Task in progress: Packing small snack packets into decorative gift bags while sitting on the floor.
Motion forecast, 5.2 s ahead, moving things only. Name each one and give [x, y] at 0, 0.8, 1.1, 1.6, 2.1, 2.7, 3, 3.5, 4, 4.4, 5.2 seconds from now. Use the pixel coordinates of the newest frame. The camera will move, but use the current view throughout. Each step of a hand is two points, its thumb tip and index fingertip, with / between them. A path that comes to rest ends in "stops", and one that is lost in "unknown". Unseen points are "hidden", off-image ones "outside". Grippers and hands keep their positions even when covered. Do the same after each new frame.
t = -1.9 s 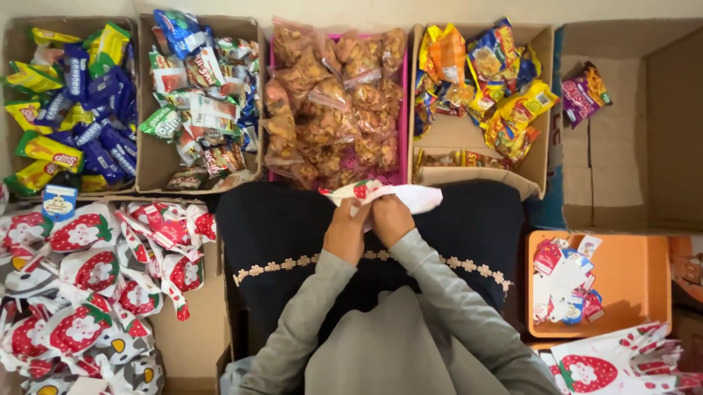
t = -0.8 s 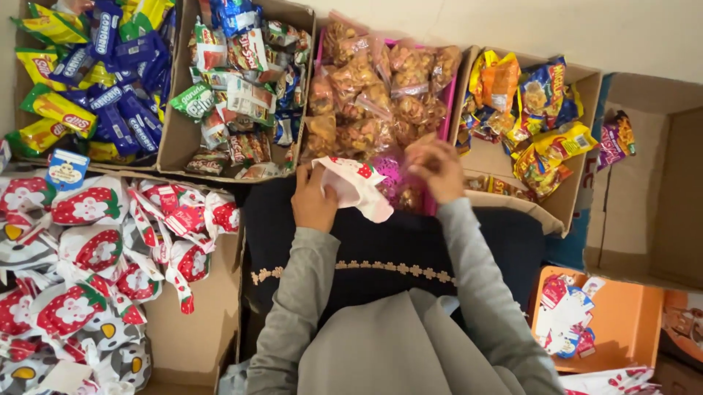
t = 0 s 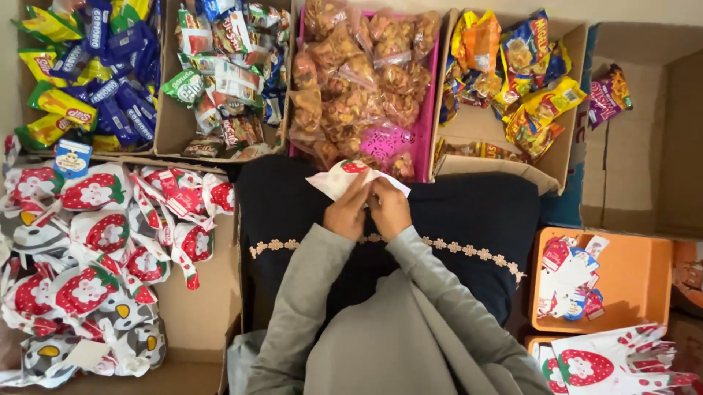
strawberry-print gift bag: [354, 179] [304, 183] [290, 165] [188, 142] [184, 149] [248, 168] [310, 197] [294, 199] [298, 200] [262, 209] [148, 141]
blue and white snack packet: hidden hidden hidden hidden hidden [321, 144] [313, 205] hidden hidden hidden [149, 144]
left hand: [360, 208]/[374, 184] [316, 214]/[322, 175] [285, 185]/[289, 171] [207, 161]/[162, 157] [217, 164]/[164, 163] [268, 193]/[234, 164] [328, 229]/[306, 187] [305, 225]/[301, 185] [310, 228]/[305, 190] [287, 235]/[267, 194] [124, 150]/[73, 132]
right hand: [368, 199]/[368, 189] [333, 192]/[331, 184] [329, 174]/[325, 171] [274, 119]/[257, 116] [258, 110]/[260, 102] [314, 166]/[336, 116] [321, 214]/[321, 197] [308, 198]/[306, 192] [303, 211]/[305, 203] [295, 202]/[292, 195] [155, 145]/[144, 119]

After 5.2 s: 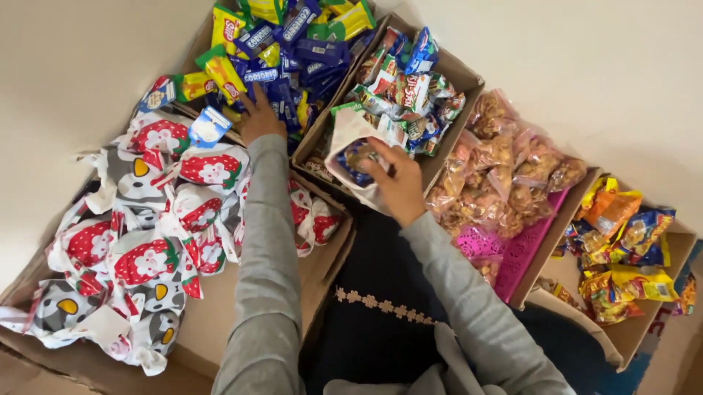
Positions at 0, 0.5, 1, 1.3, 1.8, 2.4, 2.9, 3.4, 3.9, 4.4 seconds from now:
strawberry-print gift bag: [358, 157] [363, 157] [476, 263] [510, 323] [503, 330] [494, 321] [500, 333] [541, 371] outside outside
dark blue wafer packet: [267, 101] [271, 99] [483, 293] [541, 356] [520, 347] [494, 327] [512, 340] hidden hidden hidden
left hand: [279, 122]/[254, 87] [287, 104]/[272, 84] [473, 278]/[484, 252] [490, 311]/[475, 261] [493, 328]/[489, 310] [498, 344]/[520, 316] [493, 332]/[513, 310] [518, 359]/[523, 350] outside [550, 386]/[538, 372]
right hand: [362, 163]/[369, 138] [367, 170]/[368, 148] [472, 306]/[478, 300] [536, 365]/[535, 362] [519, 353]/[523, 355] [484, 333]/[493, 319] [512, 356]/[534, 331] [558, 372]/[561, 367] [608, 384]/[611, 374] outside

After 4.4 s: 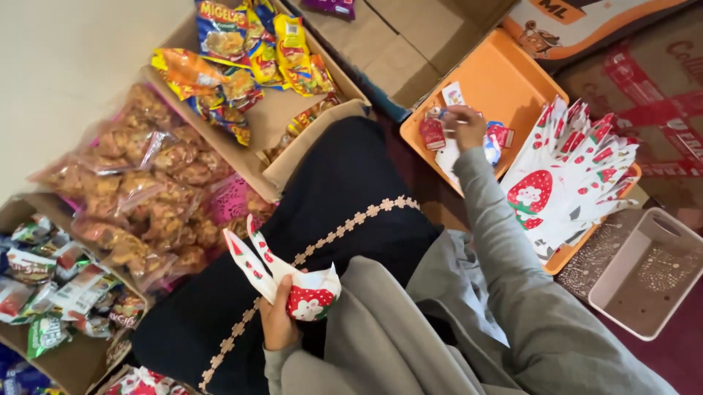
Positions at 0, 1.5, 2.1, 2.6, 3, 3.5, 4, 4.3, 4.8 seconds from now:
strawberry-print gift bag: [304, 292] [297, 322] [257, 321] [234, 331] [230, 335] [237, 351] [252, 314] [263, 316] [258, 322]
pink and white gift tag: [448, 118] [293, 257] [275, 270] [256, 285] [238, 299] hidden hidden hidden hidden
left hand: [287, 281]/[291, 270] [287, 299]/[294, 319] [250, 310]/[252, 312] [227, 316]/[227, 312] [231, 319]/[229, 313] [221, 335]/[225, 330] [226, 322]/[238, 312] [230, 316]/[244, 317] [229, 319]/[241, 311]
right hand: [447, 120]/[447, 110] [301, 243]/[297, 234] [261, 300]/[241, 285] [238, 312]/[215, 292] [225, 321]/[192, 315] [226, 328]/[222, 320] [250, 269]/[236, 265] [256, 276]/[248, 271] [260, 291]/[256, 290]

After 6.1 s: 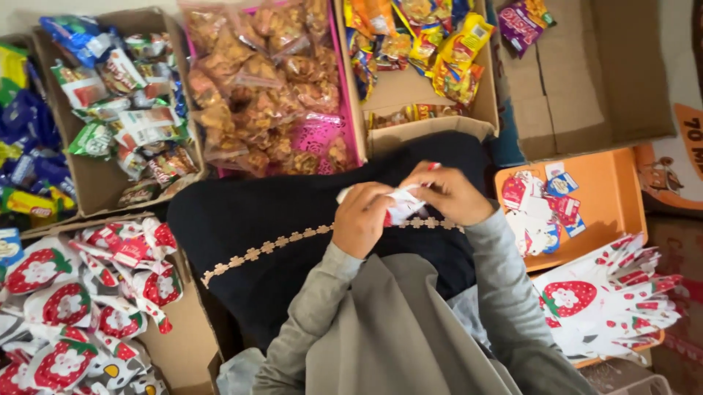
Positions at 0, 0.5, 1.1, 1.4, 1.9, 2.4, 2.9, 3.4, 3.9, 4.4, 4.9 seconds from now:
strawberry-print gift bag: [398, 206] [406, 215] [428, 200] [430, 201] [345, 206] [79, 310] [90, 271] [61, 267] stops
strawberry-print gift bag: [576, 296] [576, 296] [576, 296] [576, 296] [576, 296] [576, 296] [576, 296] [576, 296] [576, 296] [612, 287] [657, 277]
left hand: [387, 195]/[396, 203] [400, 203]/[398, 206] [422, 226]/[415, 226] [415, 245]/[410, 243] [343, 224]/[322, 203] [77, 328]/[57, 332] [88, 280]/[68, 293] [242, 205]/[191, 191] [318, 163]/[308, 142] [336, 162]/[326, 145] [357, 164]/[352, 148]
right hand: [412, 189]/[403, 188] [417, 198]/[405, 208] [443, 187]/[442, 158] [456, 170]/[464, 149] [452, 125]/[454, 122] [467, 115]/[474, 115] [463, 121]/[468, 117] [457, 120]/[461, 117] [620, 268]/[646, 255] [625, 277]/[654, 292] [640, 282]/[650, 286]

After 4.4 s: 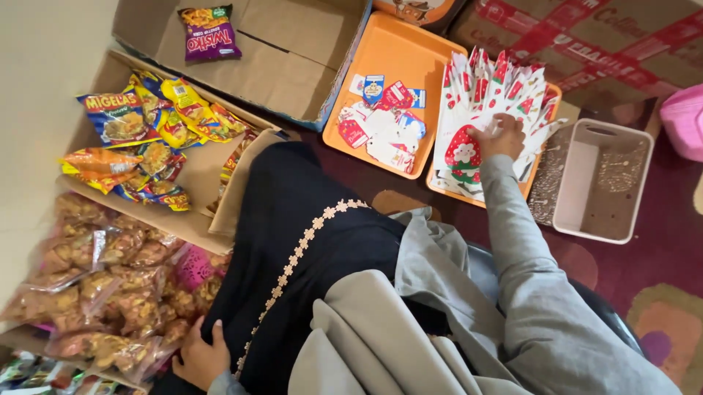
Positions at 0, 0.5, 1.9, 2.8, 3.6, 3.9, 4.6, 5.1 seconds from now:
strawberry-print gift bag: [472, 148] [471, 123] [163, 378] [215, 359] [201, 384] [198, 371] outside outside
left hand: [219, 321]/[201, 320] [219, 319]/[206, 312] outside [188, 394]/[195, 381] outside/[207, 385] [225, 386]/[207, 369] outside outside
right hand: [471, 130]/[497, 117] [471, 134]/[477, 132] [210, 352]/[210, 349] [229, 314]/[210, 307] [207, 355]/[189, 366] [201, 382]/[202, 383] [142, 369]/[124, 387] [223, 308]/[208, 300]

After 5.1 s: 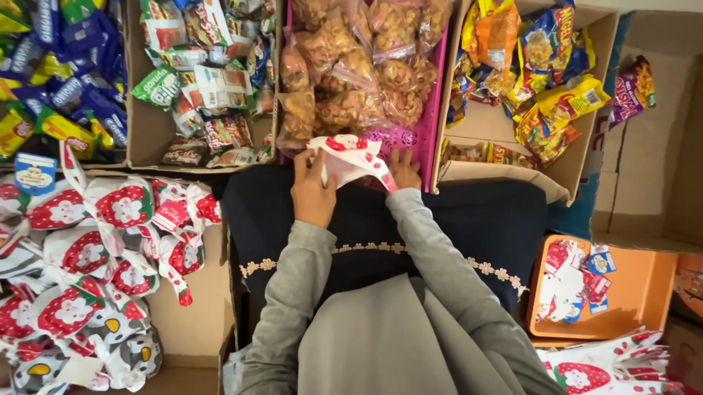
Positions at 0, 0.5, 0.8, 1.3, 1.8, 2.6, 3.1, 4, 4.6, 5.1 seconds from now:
strawberry-print gift bag: [349, 158] [369, 178] [388, 196] [356, 204] [241, 171] [159, 180] [160, 180] [276, 264] [288, 254] [284, 246]
clear bag of brown crackers: hidden [471, 168] [382, 228] [305, 207] [237, 189] hidden hidden hidden hidden hidden
white, green and orange snack packet: [221, 87] [221, 87] [221, 87] [221, 87] [221, 87] [204, 84] [245, 78] [306, 257] hidden hidden
left hand: [335, 179]/[327, 152] [339, 192]/[344, 163] [370, 229]/[366, 189] [363, 245]/[369, 210] [252, 209]/[210, 191] [208, 194]/[150, 206] [206, 200]/[154, 200] [281, 296]/[260, 242] [276, 283]/[273, 237] [289, 276]/[273, 231]
right hand: [392, 170]/[396, 153] [438, 183]/[485, 147] [365, 237]/[382, 215] [354, 203]/[352, 189] [371, 222]/[354, 222] [203, 120]/[170, 79] [216, 119]/[209, 72] [299, 278]/[276, 274] [280, 251]/[278, 238] [281, 253]/[279, 242]

